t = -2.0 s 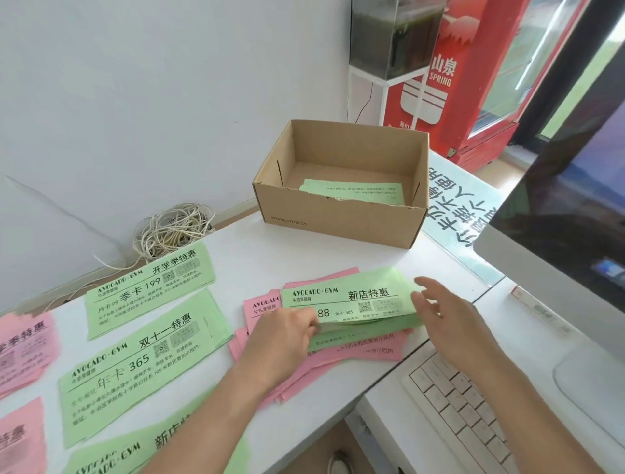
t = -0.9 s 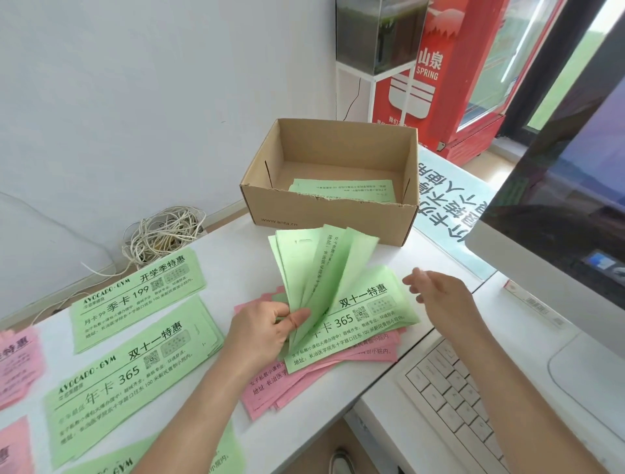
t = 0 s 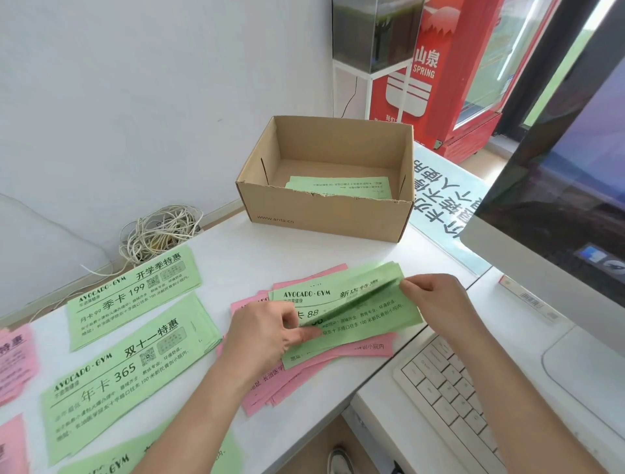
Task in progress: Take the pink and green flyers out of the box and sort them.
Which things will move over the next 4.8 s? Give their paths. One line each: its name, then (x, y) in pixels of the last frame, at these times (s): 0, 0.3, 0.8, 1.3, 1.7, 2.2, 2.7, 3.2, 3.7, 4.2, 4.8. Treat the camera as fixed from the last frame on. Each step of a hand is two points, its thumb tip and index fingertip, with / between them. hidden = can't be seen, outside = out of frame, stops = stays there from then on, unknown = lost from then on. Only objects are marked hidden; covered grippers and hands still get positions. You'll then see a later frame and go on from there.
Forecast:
green 88 monthly-card flyers: (344, 308) (343, 303) (337, 298) (336, 302) (323, 293) (322, 290) (325, 286) (297, 267) (317, 275) (344, 302) (346, 310)
left hand: (324, 329)/(293, 329) (315, 314)/(291, 328) (291, 307)/(275, 327) (344, 344)/(319, 302) (299, 301)/(284, 321) (304, 311)/(286, 322) (331, 327)/(311, 318) (294, 324)/(292, 316) (317, 322)/(309, 258) (339, 342)/(344, 282) (330, 343)/(328, 331)
right hand: (402, 279)/(396, 296) (399, 291)/(398, 287) (403, 286)/(398, 284) (371, 288)/(356, 288) (385, 306)/(402, 294) (399, 284)/(399, 275) (345, 270)/(336, 280) (384, 285)/(387, 269) (389, 309)/(388, 270) (374, 237)/(372, 275) (392, 283)/(377, 270)

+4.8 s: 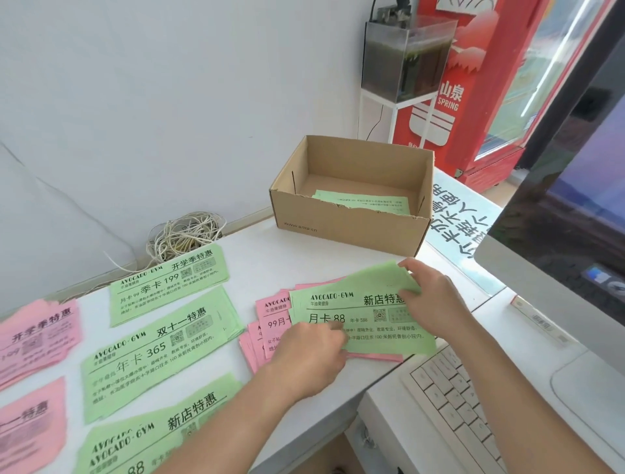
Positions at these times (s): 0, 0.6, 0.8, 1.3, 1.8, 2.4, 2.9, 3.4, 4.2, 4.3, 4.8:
green 88 monthly-card flyers: (361, 313) (194, 343) (120, 352) (151, 469) (162, 456) (167, 430) stops
green 365 annual-card flyers: (361, 312) (361, 312) (361, 312) (361, 312) (361, 312) (361, 312) (351, 314) (348, 309) (349, 294) (350, 294) (333, 274)
left hand: (344, 340)/(343, 331) (118, 373)/(122, 386) (28, 394)/(29, 382) outside/(29, 427) outside/(158, 427) (212, 446)/(211, 411) (332, 354)/(319, 319) (312, 316)/(319, 311) (341, 329)/(339, 292) (334, 333)/(335, 298) (330, 314)/(333, 293)
right hand: (406, 290)/(393, 276) (255, 328)/(238, 290) (194, 336)/(190, 304) (211, 420)/(209, 367) outside/(184, 409) (299, 377)/(302, 337) (362, 338)/(353, 306) (374, 310)/(376, 275) (410, 299)/(411, 275) (407, 292)/(411, 277) (412, 293)/(410, 280)

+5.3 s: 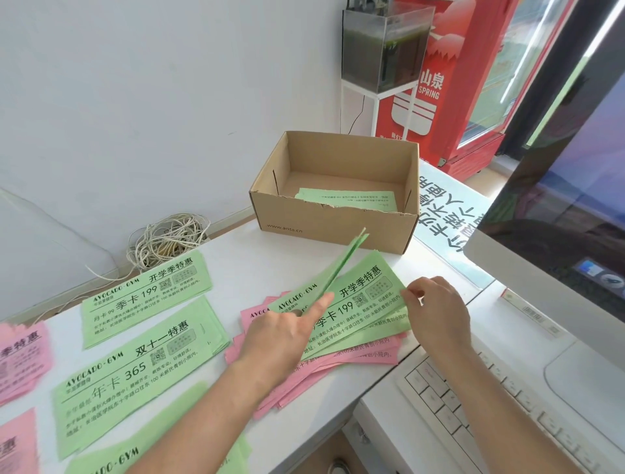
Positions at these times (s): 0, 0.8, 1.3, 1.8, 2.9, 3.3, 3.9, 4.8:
green 365 annual-card flyers: (327, 283) (325, 294) (335, 304) (250, 298) (132, 369) (132, 363) (138, 368) (138, 368)
left hand: (282, 345)/(321, 293) (309, 317)/(279, 265) (323, 339)/(312, 328) (218, 355)/(148, 296) (87, 401)/(55, 355) (138, 419)/(128, 379) (334, 344)/(322, 313) (305, 317)/(312, 306)
right hand: (406, 288)/(408, 291) (390, 272)/(390, 266) (365, 261)/(372, 260) (302, 270)/(297, 261) (184, 367)/(192, 316) (211, 344)/(219, 303) (392, 328)/(382, 287) (413, 293)/(404, 280)

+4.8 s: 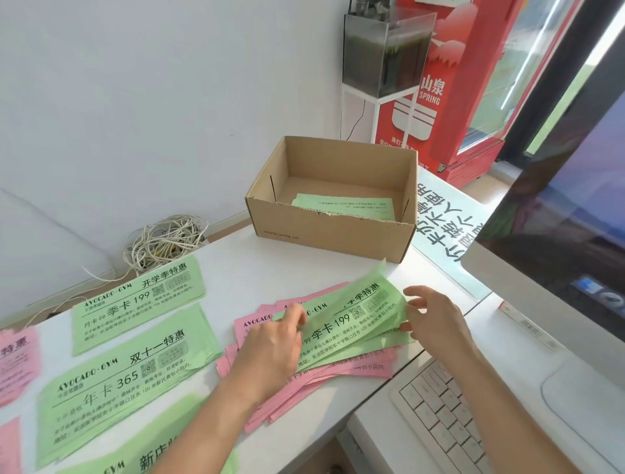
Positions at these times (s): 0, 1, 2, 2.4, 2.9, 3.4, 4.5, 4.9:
green 199 season-card flyers: (344, 320) (342, 312) (340, 308) (339, 306) (344, 315) (344, 309) (129, 304) (138, 301)
left hand: (299, 327)/(307, 317) (328, 356)/(318, 327) (301, 323)/(303, 313) (326, 349)/(337, 306) (301, 324)/(309, 314) (299, 337)/(271, 290) (72, 322)/(58, 304) (96, 325)/(95, 303)
right hand: (410, 305)/(401, 290) (397, 297)/(395, 292) (398, 304)/(400, 291) (390, 270)/(401, 291) (413, 260)/(404, 284) (394, 274)/(382, 272) (164, 358)/(164, 326) (164, 381)/(169, 347)

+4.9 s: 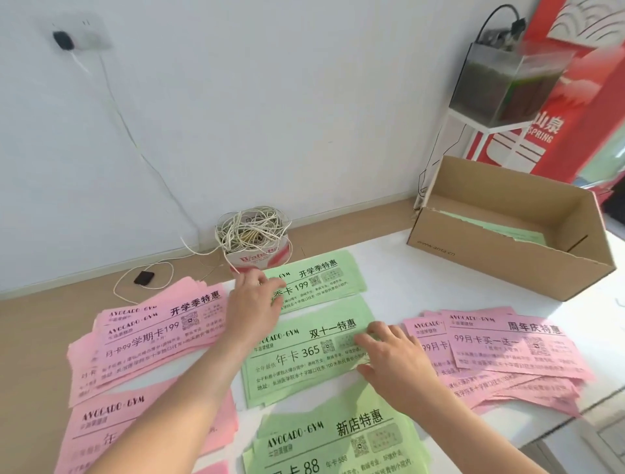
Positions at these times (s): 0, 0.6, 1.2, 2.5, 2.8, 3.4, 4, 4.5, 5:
pink anniversary flyers: (508, 347) (512, 348) (506, 342) (492, 345) (499, 345) (488, 340) (497, 339) (468, 338) (473, 335)
left hand: (282, 295)/(281, 275) (448, 363)/(451, 352) (487, 344)/(489, 348) (499, 404)/(472, 379) (495, 375)/(476, 380) (464, 347)/(449, 360) (492, 375)/(525, 341) (449, 349)/(457, 301) (480, 407)/(468, 362)
right hand: (354, 360)/(351, 330) (508, 373)/(502, 337) (587, 343)/(583, 321) (562, 340)/(552, 331) (566, 344)/(558, 320) (576, 329)/(547, 337) (544, 343)/(542, 359) (534, 350)/(518, 325) (542, 350)/(522, 327)

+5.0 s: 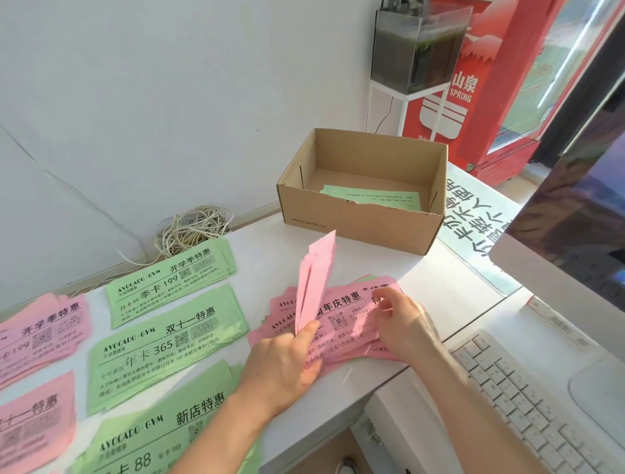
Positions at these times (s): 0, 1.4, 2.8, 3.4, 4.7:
pink anniversary flyers: (322, 303) (117, 358) outside outside outside
left hand: (320, 372)/(315, 330) (112, 401)/(97, 373) outside outside outside
right hand: (382, 307)/(372, 287) (215, 327)/(194, 312) outside outside (95, 445)/(82, 377)

